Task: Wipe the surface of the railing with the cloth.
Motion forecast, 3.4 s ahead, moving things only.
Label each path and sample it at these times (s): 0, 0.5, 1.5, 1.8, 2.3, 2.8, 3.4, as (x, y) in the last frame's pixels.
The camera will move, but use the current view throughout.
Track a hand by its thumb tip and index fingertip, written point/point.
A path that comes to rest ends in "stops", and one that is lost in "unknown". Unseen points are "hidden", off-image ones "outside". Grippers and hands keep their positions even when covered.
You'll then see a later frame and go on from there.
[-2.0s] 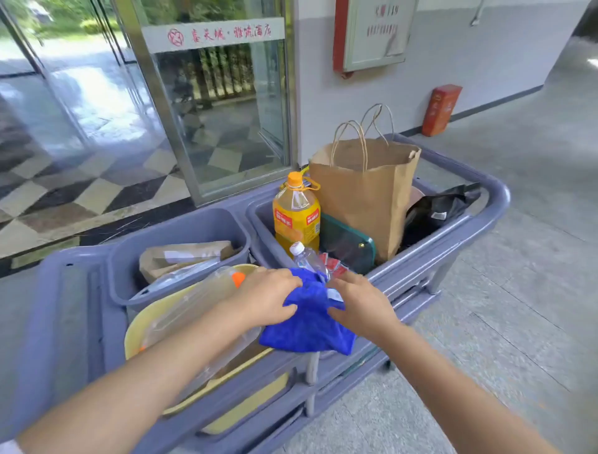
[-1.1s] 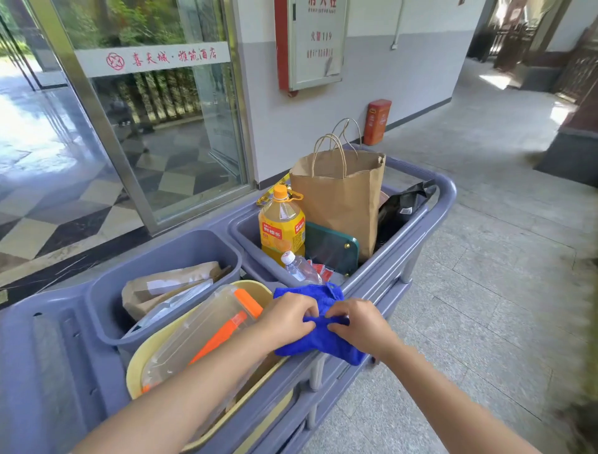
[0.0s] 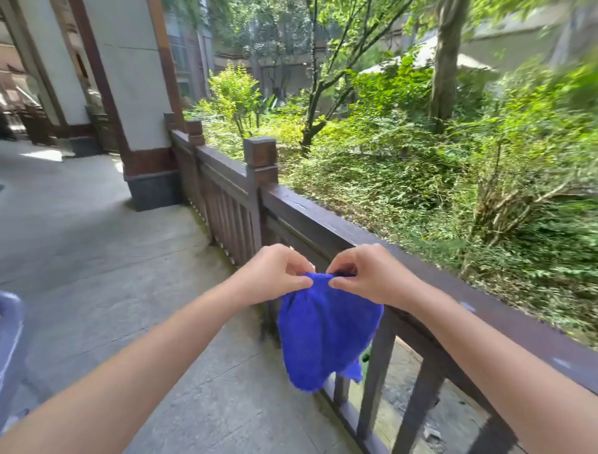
blue cloth: (327, 328) (489, 327) (597, 403) outside (548, 362) (516, 346) (471, 316)
left hand: (306, 280)/(315, 283) (476, 284)/(482, 285) (585, 331)/outside outside (559, 345)/(574, 325) (524, 331)/(540, 319) (505, 324)/(512, 308)
right hand: (333, 281)/(328, 280) (506, 293)/(503, 291) outside outside (568, 345)/outside (536, 340)/(559, 323) (571, 350)/outside

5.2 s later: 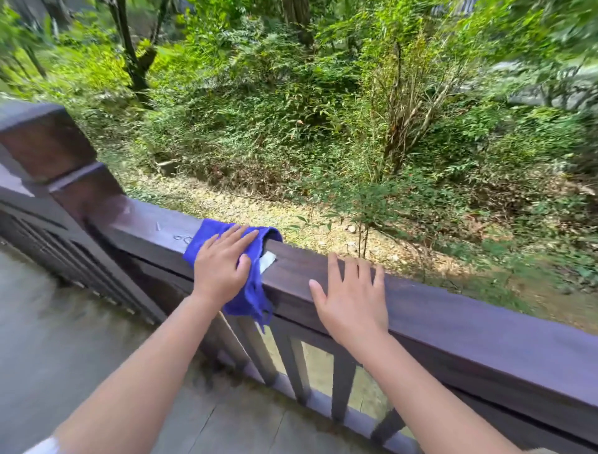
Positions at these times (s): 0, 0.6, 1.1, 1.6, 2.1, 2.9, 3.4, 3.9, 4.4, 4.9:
blue cloth: (233, 265) (198, 250) (141, 231) (125, 228) (143, 231) (138, 232) (88, 241) outside outside outside
left hand: (245, 253)/(254, 231) (205, 252)/(221, 233) (147, 229)/(163, 212) (132, 220)/(145, 195) (155, 223)/(155, 206) (136, 256)/(129, 215) (65, 257)/(67, 244) outside outside outside
right hand: (314, 277)/(336, 248) (244, 261)/(264, 237) (177, 242)/(199, 219) (156, 235)/(185, 225) (155, 229)/(177, 213) (132, 248)/(133, 209) (93, 233)/(90, 234) outside outside outside

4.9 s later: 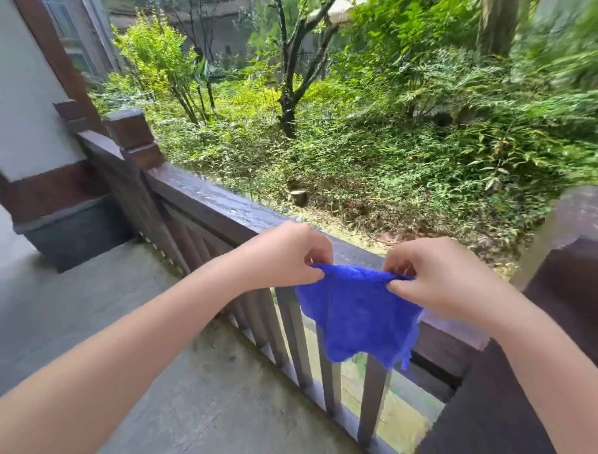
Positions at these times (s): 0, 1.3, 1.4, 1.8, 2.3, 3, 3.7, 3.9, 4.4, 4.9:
blue cloth: (362, 312) (413, 301) (412, 299) (317, 254) (341, 264) (259, 220) (229, 208) (211, 197) (201, 193) (181, 182)
left hand: (316, 269)/(327, 269) (415, 292)/(436, 269) (409, 286)/(431, 268) (311, 241)/(330, 227) (388, 282)/(400, 262) (274, 224)/(292, 216) (242, 211)/(257, 202) (217, 201)/(232, 197) (215, 186)/(221, 179) (185, 186)/(199, 180)
right hand: (389, 282)/(384, 281) (431, 293)/(458, 276) (424, 289)/(454, 272) (325, 244)/(350, 230) (402, 278)/(424, 261) (301, 236)/(327, 224) (255, 214)/(276, 204) (241, 207)/(265, 199) (219, 198)/(238, 189) (191, 184)/(211, 180)

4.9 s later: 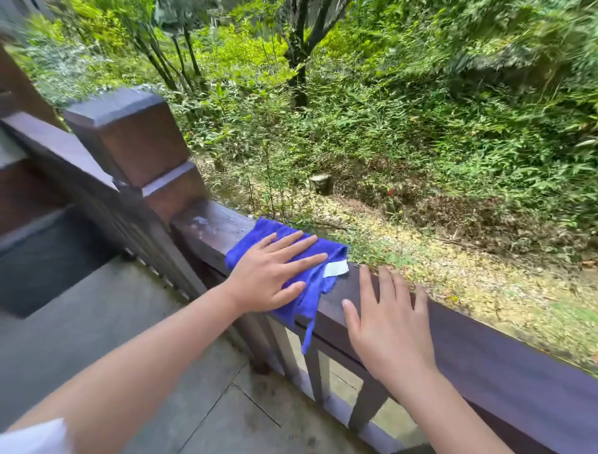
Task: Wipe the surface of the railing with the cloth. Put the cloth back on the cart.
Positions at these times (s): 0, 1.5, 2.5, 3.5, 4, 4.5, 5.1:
blue cloth: (285, 267) (211, 232) (204, 239) (204, 295) outside hidden hidden
left hand: (304, 280)/(321, 256) (227, 223)/(222, 209) (181, 276)/(200, 244) (193, 274)/(210, 274) outside unknown
right hand: (349, 297)/(368, 265) (271, 260)/(290, 232) (214, 257)/(208, 244) (223, 291)/(223, 281) outside unknown

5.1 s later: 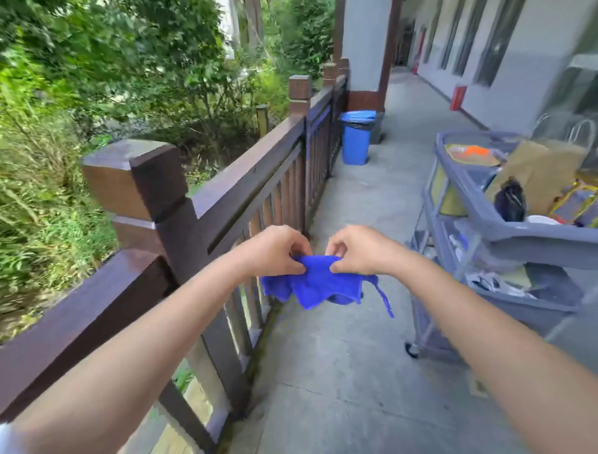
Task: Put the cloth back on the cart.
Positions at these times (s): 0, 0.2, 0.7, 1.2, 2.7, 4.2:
blue cloth: (316, 282) (344, 245) (382, 169) (376, 138) (467, 111) (467, 167)
left hand: (298, 264)/(305, 260) (330, 230)/(336, 228) (375, 158)/(379, 157) (370, 130)/(374, 130) (467, 105)/(471, 107) (477, 163)/(486, 166)
right hand: (335, 264)/(327, 262) (361, 230)/(354, 229) (395, 158)/(390, 159) (386, 133)/(383, 132) (476, 108)/(476, 108) (471, 165)/(481, 168)

